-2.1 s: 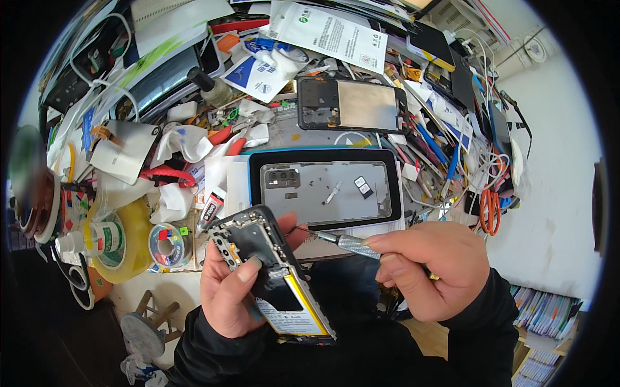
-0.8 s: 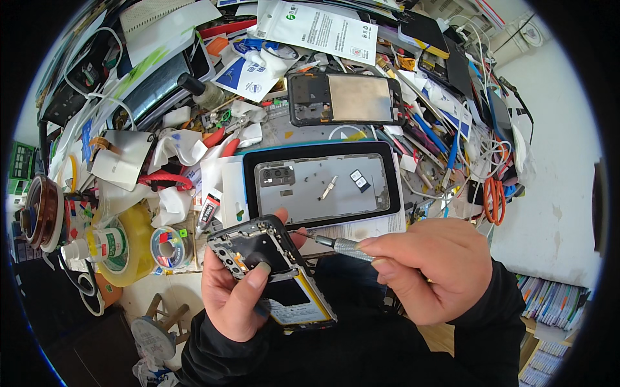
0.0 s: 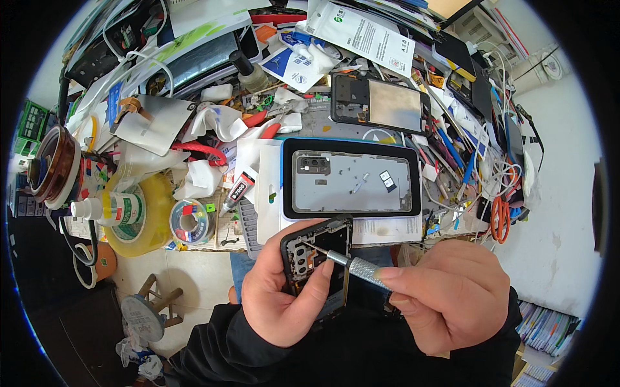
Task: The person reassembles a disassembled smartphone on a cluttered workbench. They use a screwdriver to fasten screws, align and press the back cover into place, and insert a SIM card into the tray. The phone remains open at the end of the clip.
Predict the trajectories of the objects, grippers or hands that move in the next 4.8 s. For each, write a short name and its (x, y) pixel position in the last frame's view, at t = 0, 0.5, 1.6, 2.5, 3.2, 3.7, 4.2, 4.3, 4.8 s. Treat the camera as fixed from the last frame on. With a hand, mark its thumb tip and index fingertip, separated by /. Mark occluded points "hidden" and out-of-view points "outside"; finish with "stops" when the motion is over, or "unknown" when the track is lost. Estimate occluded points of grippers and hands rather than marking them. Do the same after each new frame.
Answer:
opened smartphone body with battery: (318, 266) (316, 266) (329, 273) (336, 283) (302, 283) (309, 265) (310, 262) stops
silver precision screwdriver: (368, 271) (366, 273) (376, 267) (387, 271) (419, 312) (379, 299) (383, 294) (367, 298) (415, 110)
left hand: (330, 268)/(316, 221) (328, 267)/(313, 222) (335, 264)/(326, 223) (342, 270)/(336, 231) (293, 259)/(292, 224) (288, 232)/(291, 197) (336, 317)/(308, 241) (326, 306)/(305, 242) (254, 283)/(312, 227)
right hand: (383, 296)/(388, 270) (391, 290)/(385, 272) (396, 292)/(435, 284) (406, 293)/(445, 286) (460, 319)/(436, 319) (346, 333)/(334, 268) (332, 328)/(329, 283) (324, 329)/(323, 284) (403, 137)/(400, 76)

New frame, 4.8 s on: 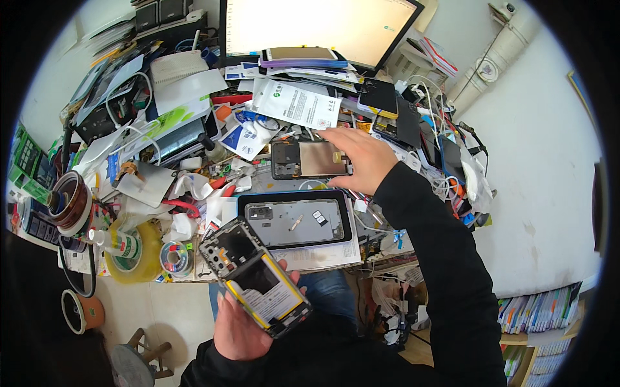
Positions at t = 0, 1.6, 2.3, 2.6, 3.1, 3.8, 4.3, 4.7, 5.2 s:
opened smartphone body with battery: (257, 277) (279, 258) (286, 303) (308, 307) (303, 314) (293, 285) (298, 295) (300, 297) (303, 307)
silver precision screwdriver: (340, 158) (320, 308) (365, 186) hidden hidden hidden hidden hidden hidden
black phone midframe with silver panel: (311, 160) (280, 255) (286, 303) (307, 307) (303, 314) (303, 272) (310, 277) (311, 289) (314, 302)
left hand: (218, 290)/(262, 256) (267, 276)/(290, 248) (264, 311)/(314, 291) (282, 319)/(334, 300) (288, 327)/(333, 309) (300, 312)/(267, 273) (321, 316)/(264, 269) (332, 338)/(288, 271) (334, 357)/(303, 275)
right hand: (335, 182)/(324, 133) (296, 307)/(311, 240) (364, 189)/(357, 167) (325, 256)/(309, 244) (311, 270)/(295, 257) (302, 300)/(307, 261) (312, 290)/(310, 265) (309, 316)/(307, 261) (312, 328)/(285, 275)

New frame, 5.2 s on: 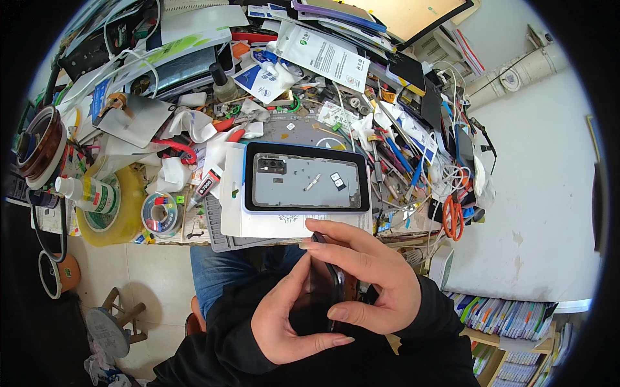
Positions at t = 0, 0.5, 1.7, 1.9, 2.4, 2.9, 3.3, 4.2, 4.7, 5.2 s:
opened smartphone body with battery: (320, 285) (308, 285) (306, 289) (309, 291) (306, 293) (300, 273) (279, 254) (259, 288) (272, 280) (276, 295)
black phone midframe with silver panel: (335, 281) (327, 280) (308, 279) (312, 284) (306, 287) (294, 254) (255, 214) (247, 239) (243, 254) (262, 281)
left hand: (346, 341)/(317, 246) (334, 313)/(286, 238) (304, 308)/(295, 249) (302, 307)/(303, 267) (301, 302)/(296, 276) (271, 271)/(261, 252) (233, 251)/(219, 227) (138, 277)/(257, 229) (228, 284)/(251, 218) (233, 301)/(252, 229)
right hand: (330, 310)/(311, 246) (324, 316)/(313, 247) (341, 293)/(329, 268) (338, 298)/(328, 274) (329, 299)/(315, 274) (316, 291)/(322, 224) (293, 307)/(315, 249) (281, 342)/(289, 282) (279, 314)/(297, 271) (294, 320)/(318, 255)

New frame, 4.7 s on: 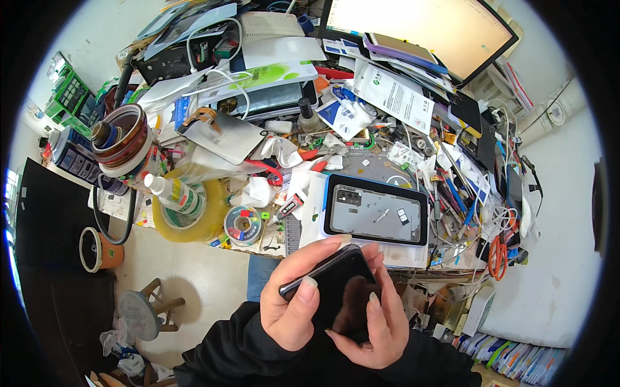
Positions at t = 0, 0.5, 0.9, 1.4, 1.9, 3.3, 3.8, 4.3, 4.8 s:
opened smartphone body with battery: (341, 293) (343, 306) (325, 336) (333, 334) (332, 335) (330, 332) (331, 333) (313, 333) (302, 320)
black phone midframe with silver panel: (321, 269) (334, 293) (321, 332) (333, 331) (332, 332) (331, 329) (332, 330) (315, 328) (303, 314)
left hand: (312, 290)/(337, 240) (310, 305)/(329, 249) (326, 342)/(329, 293) (326, 347)/(326, 322) (332, 350)/(329, 325) (335, 345)/(330, 322) (320, 347)/(316, 328) (313, 353)/(307, 318) (296, 339)/(277, 303)
right hand: (334, 327)/(363, 289) (349, 332)/(384, 276) (342, 341)/(340, 325) (349, 340)/(347, 324) (344, 342)/(343, 325) (338, 339)/(340, 323) (345, 339)/(350, 314) (335, 341)/(341, 315) (334, 330)/(342, 305)

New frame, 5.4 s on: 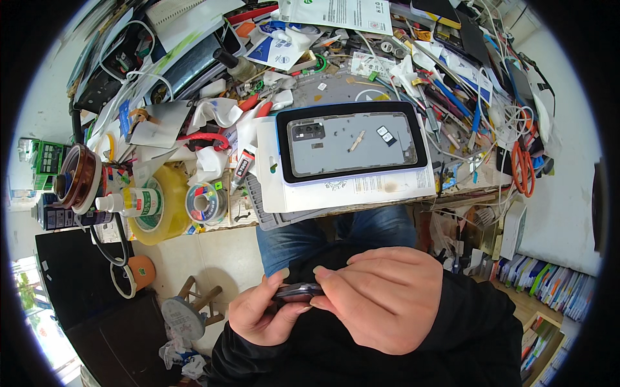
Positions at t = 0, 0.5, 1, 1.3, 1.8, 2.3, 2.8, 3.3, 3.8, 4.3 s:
opened smartphone body with battery: (296, 293) (282, 288) (284, 275) (279, 274) (274, 281) (265, 293) (265, 305) (245, 297) (267, 284) (282, 264)
black phone midframe with silver panel: (296, 288) (282, 285) (284, 275) (280, 274) (276, 280) (265, 293) (265, 305) (245, 297) (267, 284) (282, 264)
left hand: (309, 307)/(278, 272) (266, 297)/(221, 250) (193, 329)/(215, 232) (195, 298)/(223, 227) (197, 277)/(236, 218) (185, 276)/(216, 222) (191, 282)/(219, 240) (187, 282)/(216, 231) (185, 276)/(212, 214) (233, 294)/(270, 252)
right hand: (329, 300)/(328, 273) (333, 304)/(331, 276) (330, 306)/(316, 294) (322, 308)/(307, 296) (322, 321)/(309, 282) (332, 345)/(331, 281) (329, 356)/(338, 296) (336, 361)/(339, 247) (339, 310)/(324, 276) (344, 299)/(332, 261)

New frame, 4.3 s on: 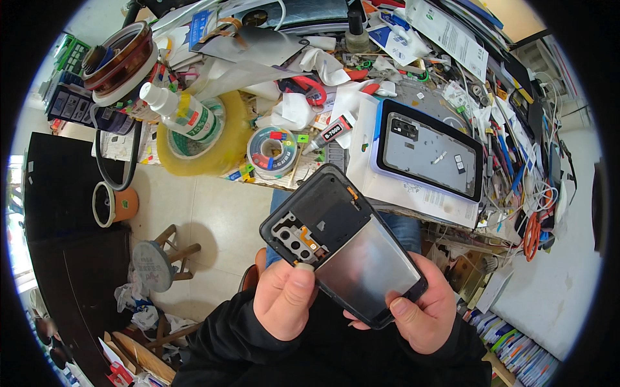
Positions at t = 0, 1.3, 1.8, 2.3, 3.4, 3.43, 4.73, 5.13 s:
opened smartphone body with battery: (343, 246) (333, 237) (337, 227) (339, 227) (327, 246) (326, 247) (344, 293) (337, 289)
black phone midframe with silver panel: (343, 246) (333, 237) (337, 227) (339, 227) (323, 247) (323, 247) (344, 293) (337, 289)
left hand: (288, 267)/(331, 230) (352, 289)/(354, 267) (352, 272)/(357, 260) (348, 276)/(356, 262) (341, 298)/(338, 241) (335, 296)/(331, 227) (311, 314)/(327, 277) (323, 304)/(336, 281)
right hand: (394, 297)/(383, 258) (393, 285)/(385, 256) (370, 298)/(393, 223) (380, 294)/(379, 238) (376, 283)/(375, 266) (371, 284)/(373, 266) (392, 300)/(403, 274) (387, 293)/(391, 272)

